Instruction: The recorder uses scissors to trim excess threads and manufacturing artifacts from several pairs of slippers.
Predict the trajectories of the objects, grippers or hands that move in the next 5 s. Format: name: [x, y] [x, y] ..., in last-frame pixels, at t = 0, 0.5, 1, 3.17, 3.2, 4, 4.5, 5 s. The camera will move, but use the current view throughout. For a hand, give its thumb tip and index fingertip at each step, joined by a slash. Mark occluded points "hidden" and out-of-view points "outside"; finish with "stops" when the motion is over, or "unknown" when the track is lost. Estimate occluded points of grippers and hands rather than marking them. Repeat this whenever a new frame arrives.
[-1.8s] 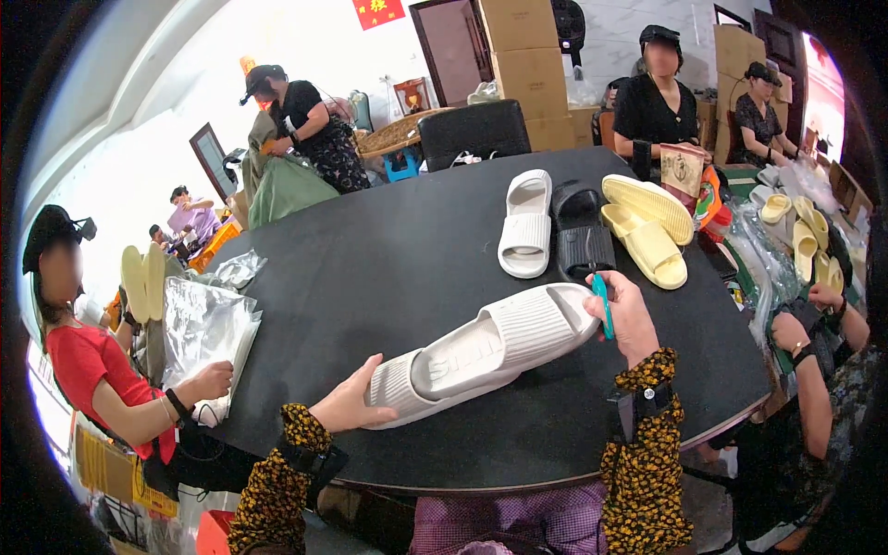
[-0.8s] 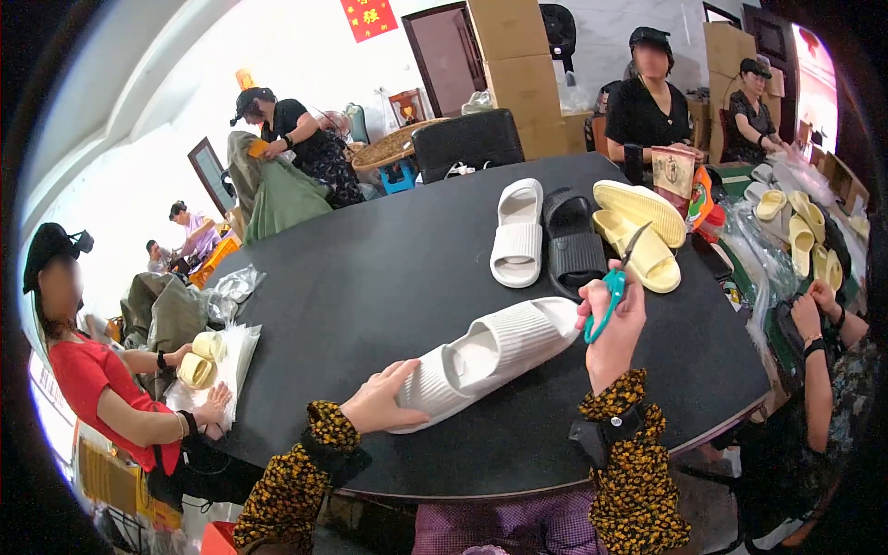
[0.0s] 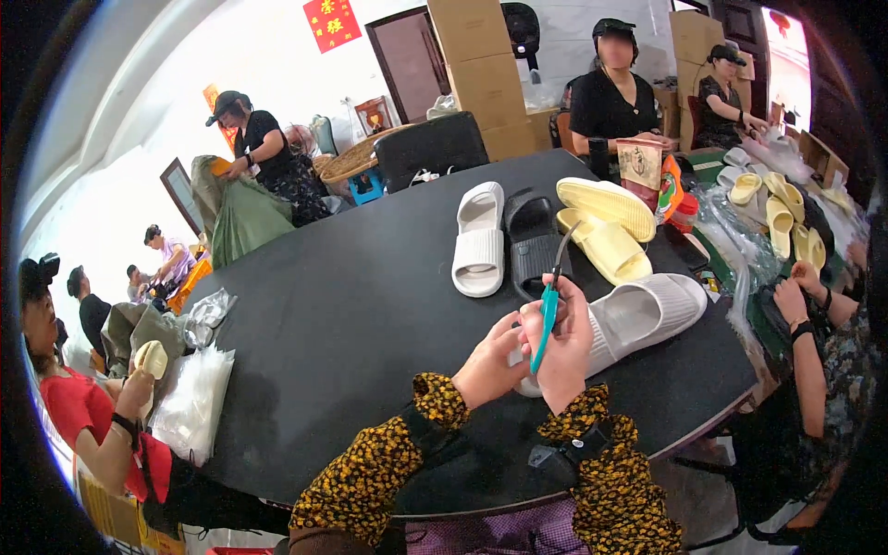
teal-handled scissors: [549, 298] [526, 310] [507, 325] [436, 421] [436, 422] [447, 397] [453, 379] [454, 380]
nested pair of light grey slippers: [622, 325] [592, 333] stops
thin clear plastic tie: hidden hidden [327, 308] [389, 355] [389, 356] [404, 395] [354, 479] hidden
left hand: [536, 365]/[539, 329] [475, 401]/[483, 377] [421, 413]/[422, 391] [374, 363]/[376, 364] [374, 364]/[376, 364] [376, 388]/[380, 387] [336, 484]/[340, 482] [310, 548]/[308, 546]
right hand: [529, 307]/[549, 278] [506, 319]/[521, 291] [489, 332]/[501, 309] [428, 430]/[418, 425] [429, 430]/[418, 425] [436, 402]/[427, 399] [441, 390]/[436, 386] [442, 388]/[438, 385]

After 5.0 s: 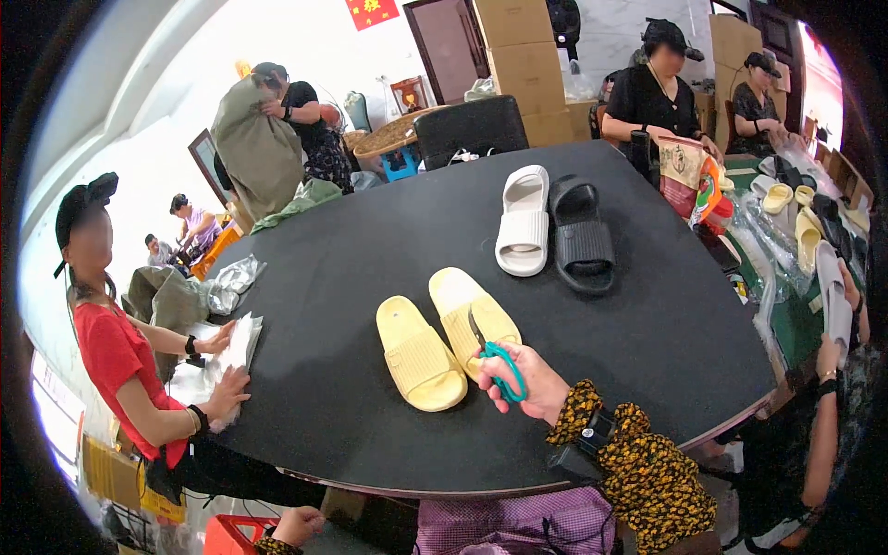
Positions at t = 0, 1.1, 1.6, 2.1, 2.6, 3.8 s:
teal-handled scissors: [493, 355] [505, 347] [514, 338] [492, 359] [490, 368] [498, 355]
yellow slipper: [419, 355] [430, 360] [364, 299] [348, 296] [365, 297] [415, 311]
yellow slipper: [472, 319] [457, 327] [402, 333] [380, 312] [376, 330] [400, 369]
left hand: [321, 519]/[320, 517] [456, 335]/[457, 322] [413, 316]/[404, 299] [391, 336]/[373, 304] [406, 353]/[389, 314] [427, 377]/[428, 340]
right hand: [482, 362]/[476, 360] [496, 355]/[490, 346] [502, 351]/[498, 331] [484, 379]/[489, 344] [480, 385]/[485, 351] [489, 371]/[500, 335]

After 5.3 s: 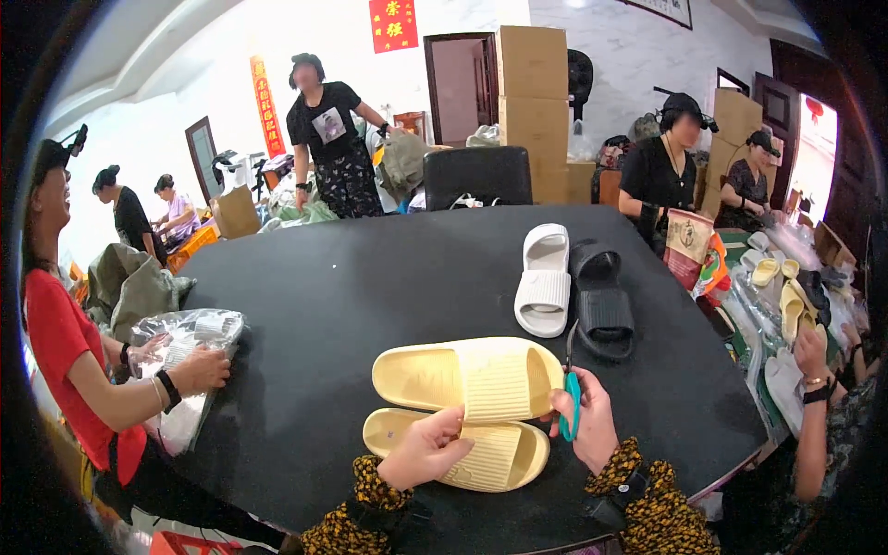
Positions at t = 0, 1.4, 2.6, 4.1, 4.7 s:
teal-handled scissors: [570, 387] [595, 371] [655, 339] [597, 365] [587, 369]
yellow slipper: [469, 377] [505, 372] [566, 381] [530, 407] [522, 404]
yellow slipper: [472, 452] [474, 450] [479, 463] [476, 495] [471, 495]
left hand: [471, 443]/[482, 409] [482, 452]/[477, 439] [475, 434]/[474, 419] [472, 462]/[478, 443] [465, 458]/[477, 436]
right hand: [554, 391]/[559, 374] [579, 379]/[586, 360] [649, 344]/[639, 329] [584, 364]/[585, 356] [576, 364]/[577, 356]

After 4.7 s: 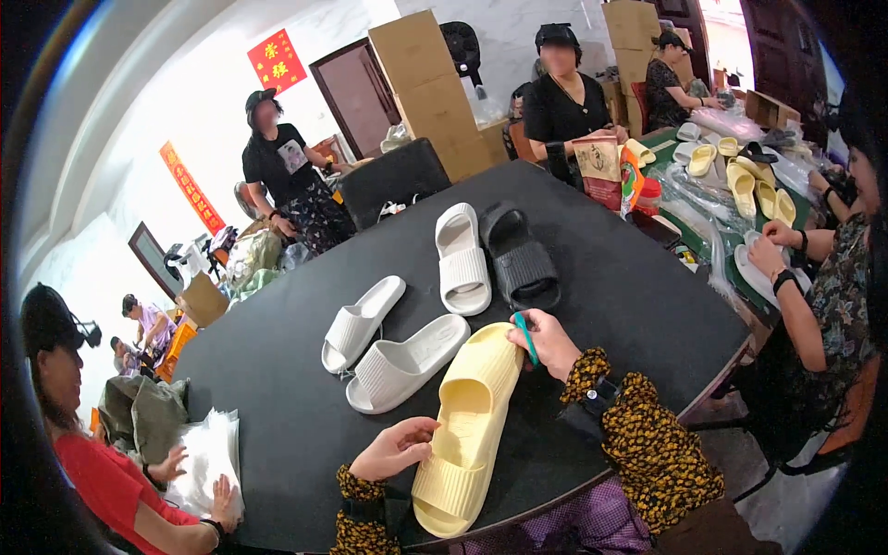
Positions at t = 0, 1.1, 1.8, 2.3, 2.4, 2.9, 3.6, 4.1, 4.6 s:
teal-handled scissors: [523, 332] [549, 278] [529, 300] [488, 352] [486, 352] [487, 349] [463, 445] [467, 441] [466, 438]
yellow slipper: [481, 382] [502, 336] [603, 274] stops
yellow slipper: [452, 479] [483, 430] [577, 331] stops
light grey slipper: [362, 323] [362, 323] [362, 323] [362, 323] [362, 323] [422, 358] [410, 374] stops
light grey slipper: [407, 364] [407, 364] [407, 364] [404, 364] [403, 365] [498, 360] [477, 373] stops
thin clear plastic tie: hidden hidden hidden hidden hidden [455, 333] [417, 407] stops
left hand: [431, 448]/[438, 425] [441, 469]/[434, 448] [437, 348]/[434, 336] [354, 380]/[354, 363] [353, 379]/[352, 367] [459, 410]/[459, 405] [388, 407]/[394, 412] stops
right hand: [506, 332]/[512, 321] [538, 285]/[555, 264] [518, 310]/[525, 285] [481, 361]/[485, 333] [479, 363]/[482, 336] [481, 360]/[475, 345] [454, 454]/[446, 454] [457, 447]/[451, 453] [455, 441]/[452, 447]

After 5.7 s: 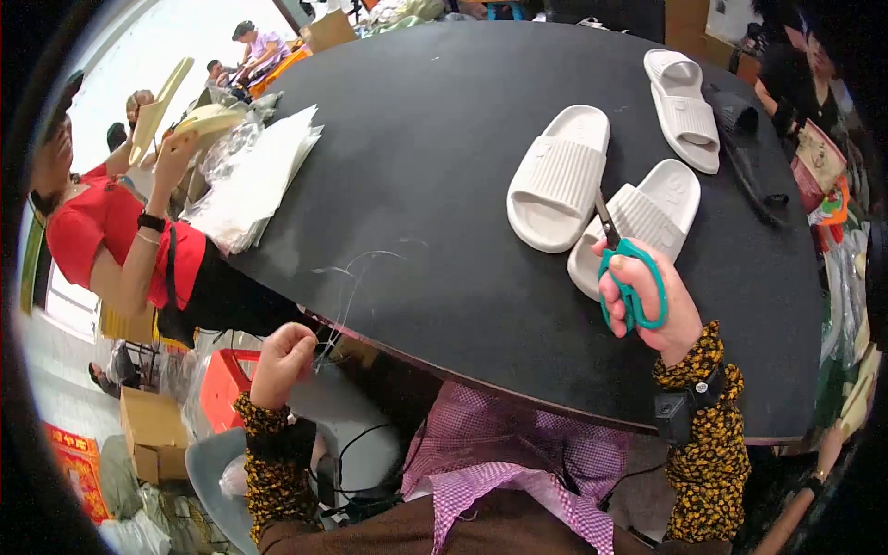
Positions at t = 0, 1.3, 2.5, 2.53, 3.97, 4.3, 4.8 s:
teal-handled scissors: [623, 264] [653, 228] [658, 215] [658, 214] [616, 260] stops
light grey slipper: [559, 178] [559, 178] [515, 230] [514, 234] [428, 145] [432, 148] [437, 153]
light grey slipper: [641, 222] [641, 222] [616, 221] [612, 217] [570, 181] [577, 192] [563, 209]
left hand: [313, 338]/[315, 342] [500, 282]/[504, 250] [579, 228]/[563, 196] [580, 226]/[560, 194] [487, 200]/[472, 142] [491, 210]/[468, 149] [504, 223]/[481, 165]
right hand: [616, 256]/[600, 253] [646, 230]/[633, 214] [652, 212]/[637, 200] [655, 213]/[640, 200] [610, 275]/[627, 231] [603, 277]/[618, 234] [609, 272]/[619, 236]

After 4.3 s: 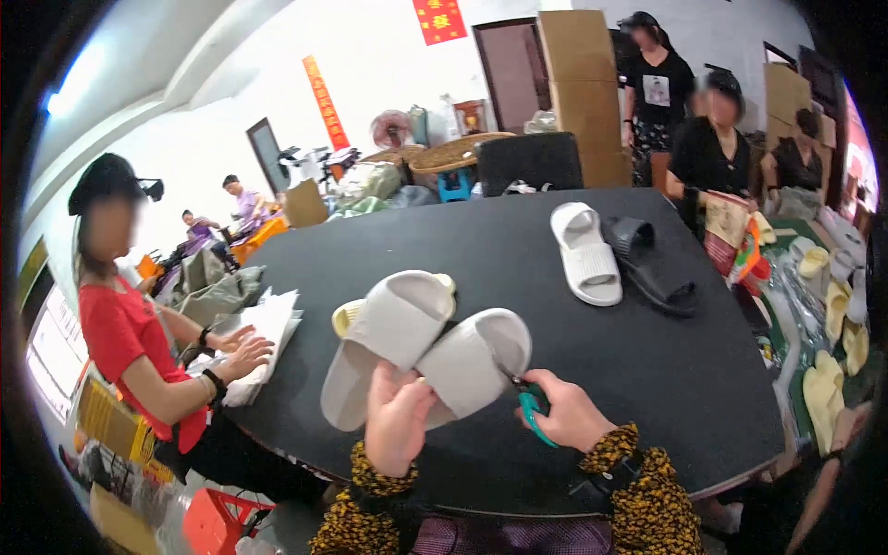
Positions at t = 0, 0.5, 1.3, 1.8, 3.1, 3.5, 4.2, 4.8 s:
teal-handled scissors: [526, 398] [527, 397] [534, 386] [568, 377] [676, 313] [658, 319] [636, 329] [625, 328]
light grey slipper: [386, 341] [386, 344] [443, 336] [461, 341] [581, 357] [573, 368] [560, 374] [548, 373]
light grey slipper: [469, 364] [462, 376] [483, 408] [468, 408] [473, 432] [475, 430] [473, 425] [470, 423]
left hand: [423, 381]/[407, 342] [433, 388]/[418, 352] [460, 398]/[458, 377] [488, 401]/[484, 381] [491, 455]/[505, 442] [455, 464]/[437, 403] [455, 469]/[436, 405] [447, 471]/[429, 407]
right hand: [520, 412]/[527, 379] [523, 407]/[528, 380] [528, 394]/[537, 361] [554, 377]/[567, 347] [662, 311]/[669, 295] [644, 324]/[651, 307] [623, 334]/[627, 319] [613, 336]/[619, 315]

